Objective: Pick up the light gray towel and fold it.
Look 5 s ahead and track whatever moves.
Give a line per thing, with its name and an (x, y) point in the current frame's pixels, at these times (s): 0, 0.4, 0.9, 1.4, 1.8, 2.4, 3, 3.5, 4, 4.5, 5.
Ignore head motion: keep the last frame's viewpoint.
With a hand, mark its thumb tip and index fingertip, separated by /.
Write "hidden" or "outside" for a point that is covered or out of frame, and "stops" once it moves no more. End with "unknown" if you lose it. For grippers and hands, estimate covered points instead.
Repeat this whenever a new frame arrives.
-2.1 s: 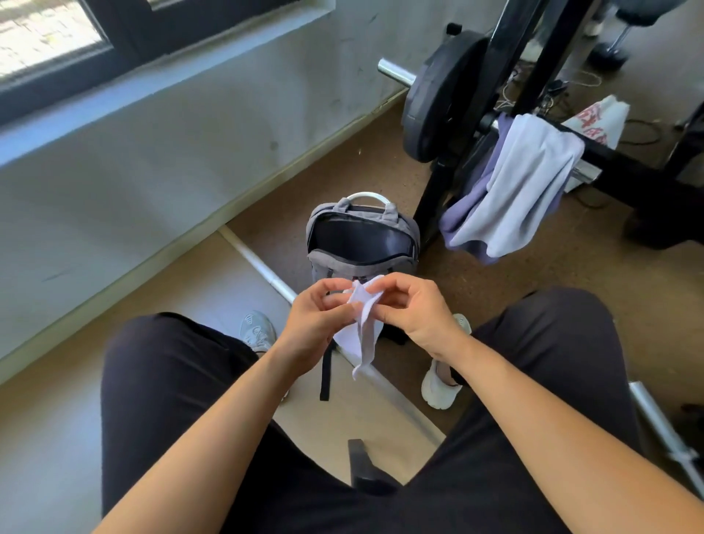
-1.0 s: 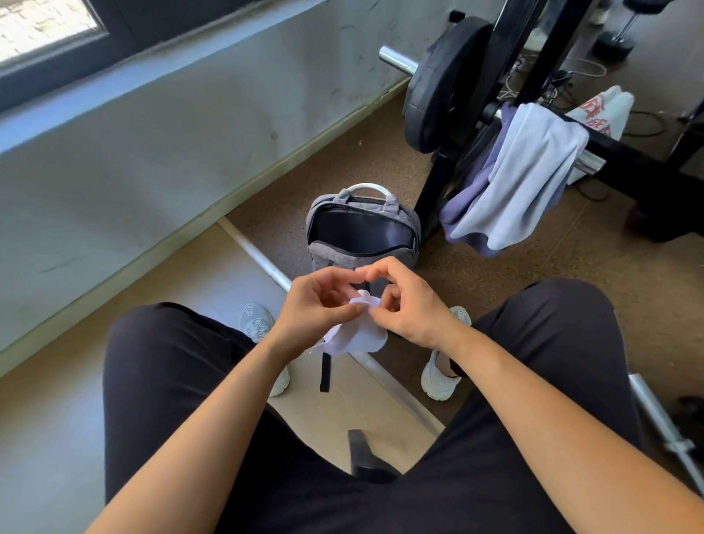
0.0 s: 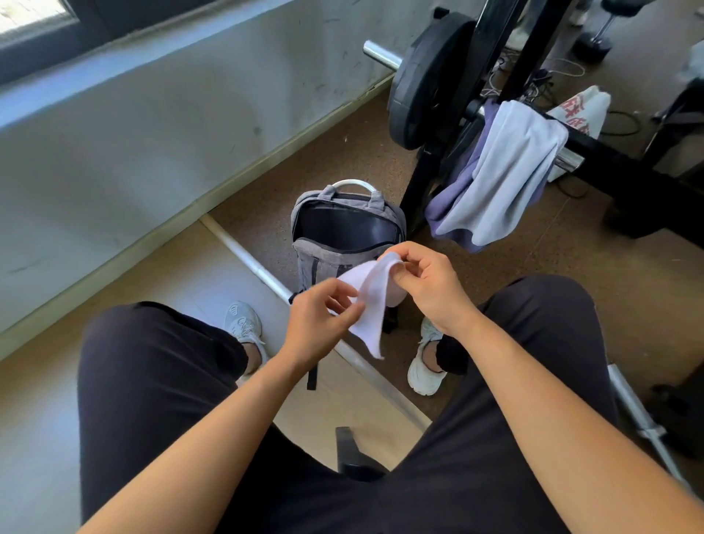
small pale lavender towel: (374, 297) (375, 320) (391, 304) (398, 309) (411, 303) (401, 285) (355, 290) (342, 314) (349, 278) (353, 322) (348, 301)
left hand: (361, 304)/(357, 301) (354, 290)/(357, 295) (370, 305)/(373, 296) (368, 321)/(358, 327) (366, 318)/(358, 326) (324, 318)/(325, 322) (268, 268)/(281, 263) (259, 276)/(270, 278) (282, 259)/(284, 264) (346, 285)/(345, 294) (345, 291)/(349, 292)
right hand: (389, 264)/(380, 262) (386, 261)/(379, 263) (391, 255)/(390, 258) (399, 252)/(394, 246) (423, 250)/(415, 244) (455, 233)/(449, 236) (431, 270)/(426, 264) (417, 271)/(417, 273) (412, 261)/(416, 268) (358, 291)/(362, 287) (351, 295)/(356, 269)

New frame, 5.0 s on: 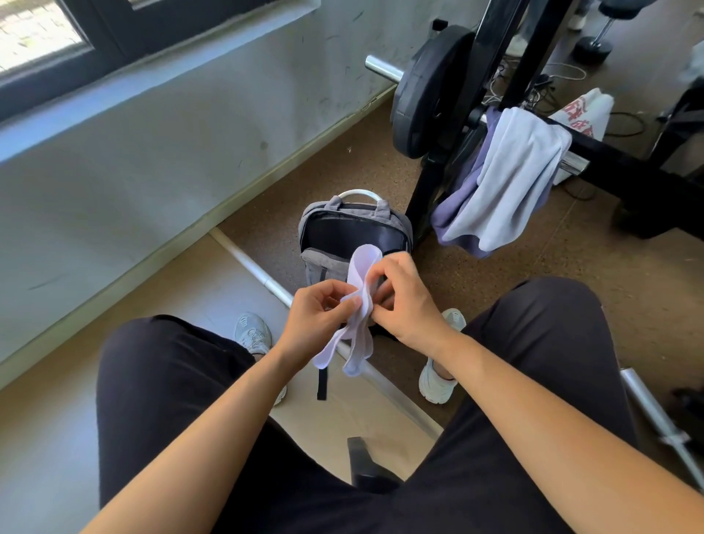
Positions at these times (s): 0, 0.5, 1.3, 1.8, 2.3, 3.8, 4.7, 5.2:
small pale lavender towel: (357, 310) (367, 339) (400, 296) (400, 300) (398, 289) (377, 294) (387, 302) (374, 308)
left hand: (355, 300)/(359, 301) (363, 329)/(366, 310) (410, 321)/(379, 282) (374, 323)/(377, 318) (348, 339)/(349, 332) (292, 285)/(283, 287) (313, 276)/(314, 297) (347, 279)/(344, 292)
right hand: (361, 304)/(365, 278) (391, 293)/(382, 292) (407, 259)/(414, 255) (403, 258)/(416, 255) (433, 241)/(442, 241) (449, 253)/(456, 262) (453, 256)/(467, 278) (400, 267)/(399, 270)

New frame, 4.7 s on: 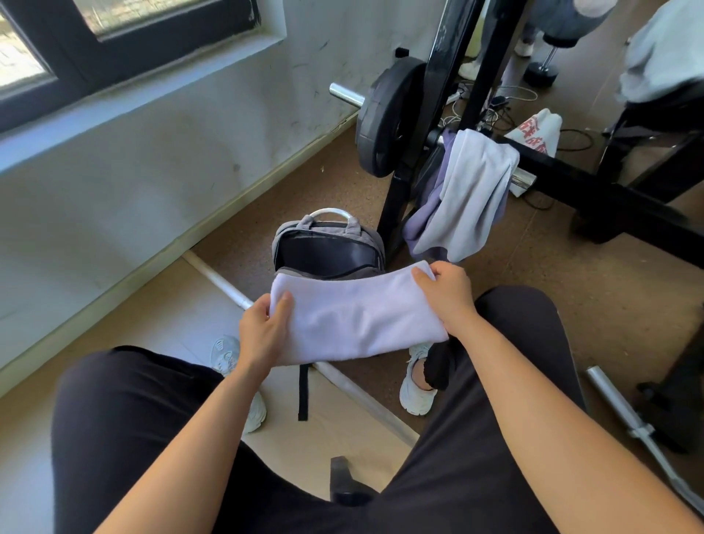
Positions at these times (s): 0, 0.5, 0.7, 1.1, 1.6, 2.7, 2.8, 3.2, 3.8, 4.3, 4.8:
small pale lavender towel: (357, 316) (344, 323) (340, 325) (342, 321) (348, 306) (350, 290) (349, 293) (341, 296) (340, 311) (341, 329) (334, 268)
left hand: (285, 294)/(286, 315) (316, 296)/(315, 309) (334, 300)/(329, 308) (323, 305)/(337, 302) (340, 315)/(338, 307) (331, 317)/(323, 285) (330, 309)/(325, 283) (313, 297)/(314, 272) (287, 302)/(308, 299) (331, 347)/(329, 320) (322, 280)/(324, 255)
right hand: (418, 269)/(432, 288) (367, 281)/(367, 284) (346, 293)/(345, 292) (340, 305)/(344, 285) (369, 279)/(358, 277) (375, 288)/(360, 274) (372, 289)/(358, 275) (370, 296)/(353, 270) (357, 309)/(357, 282) (362, 339)/(350, 301) (358, 275)/(350, 258)

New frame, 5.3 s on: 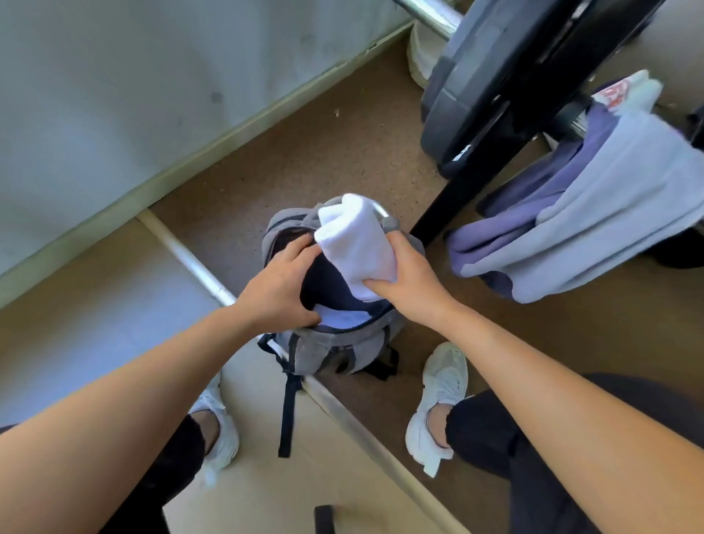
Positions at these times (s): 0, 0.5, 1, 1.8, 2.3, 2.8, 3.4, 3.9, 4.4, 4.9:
small pale lavender towel: (356, 247) (340, 322) (333, 329) (369, 319) (369, 319) (369, 319) (369, 319) (369, 319) (369, 319) hidden
light gray towel: (600, 209) (600, 209) (600, 209) (600, 209) (600, 209) (596, 211) (546, 172) (609, 77) (568, 105) (482, 259)
purple towel: (528, 204) (528, 204) (528, 204) (528, 204) (528, 204) (528, 204) (528, 204) (572, 180) (540, 212) (592, 218)
left hand: (318, 315)/(325, 241) (321, 375)/(326, 271) (326, 374)/(328, 263) (385, 316)/(388, 313) (585, 217)/(597, 221) (627, 192)/(623, 191) (635, 156)/(609, 146) (668, 11)/outside (578, 68)/(642, 67) (549, 225)/(525, 233)
right hand: (361, 277)/(374, 251) (370, 339)/(368, 314) (355, 342)/(347, 307) (476, 239)/(471, 232) outside (687, 206)/outside (660, 202)/(678, 183) (615, 211)/(654, 166) (669, 129)/(660, 149) (646, 147)/(643, 145)

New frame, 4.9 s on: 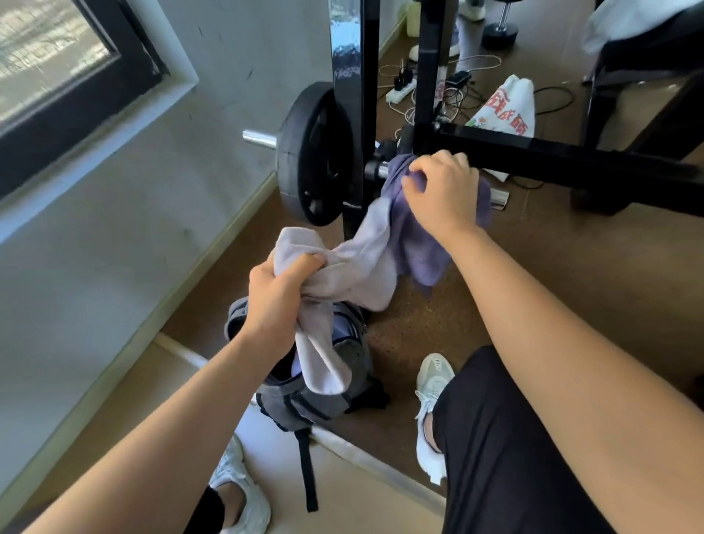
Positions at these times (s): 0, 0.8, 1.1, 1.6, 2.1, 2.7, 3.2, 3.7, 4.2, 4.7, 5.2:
light gray towel: (332, 286) (286, 397) (297, 460) (364, 497) (360, 488) (328, 474) (321, 464) (374, 395) (301, 485) (321, 474) (294, 395)
left hand: (319, 259)/(322, 266) (246, 358)/(278, 364) (249, 467)/(271, 467) (291, 521)/(296, 511) (298, 487)/(312, 474) (254, 468)/(268, 471) (243, 460)/(255, 474) (268, 480)/(252, 517) (271, 494)/(260, 516) (278, 517)/(279, 476) (227, 440)/(250, 421)
right hand: (412, 176)/(417, 173) (294, 414)/(288, 387) (301, 437)/(287, 437) (298, 492)/(292, 489) (298, 488)/(322, 482) (314, 486)/(329, 482) (315, 437)/(341, 451) (433, 319)/(422, 359) (334, 417)/(332, 412) (262, 470)/(270, 487) (254, 367)/(271, 371)

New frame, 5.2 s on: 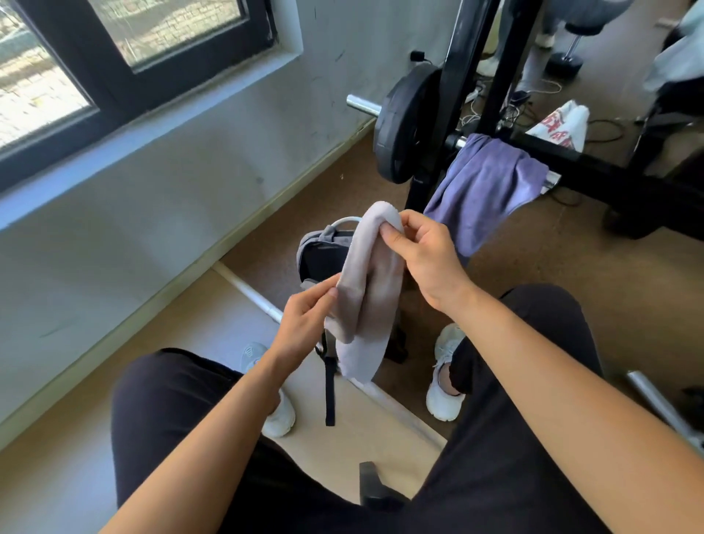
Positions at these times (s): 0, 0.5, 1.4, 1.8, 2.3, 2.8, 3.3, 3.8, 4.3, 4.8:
light gray towel: (367, 288) (386, 266) (352, 244) (348, 241) (342, 217) (353, 298) (355, 301) (351, 305) (353, 305) (349, 266)
left hand: (332, 292)/(350, 282) (386, 261)/(370, 253) (250, 165)/(262, 182) (231, 138)/(247, 154) (249, 138)/(264, 130) (294, 307)/(298, 305) (303, 327)/(311, 329) (326, 323)/(320, 321) (305, 307)/(300, 312) (282, 285)/(293, 259)
right hand: (382, 226)/(384, 239) (385, 184)/(384, 197) (422, 155)/(433, 181) (437, 130)/(445, 159) (416, 130)/(419, 142) (414, 297)/(410, 291) (417, 312)/(409, 318) (387, 313)/(394, 293) (405, 301)/(411, 296) (417, 266)/(402, 231)

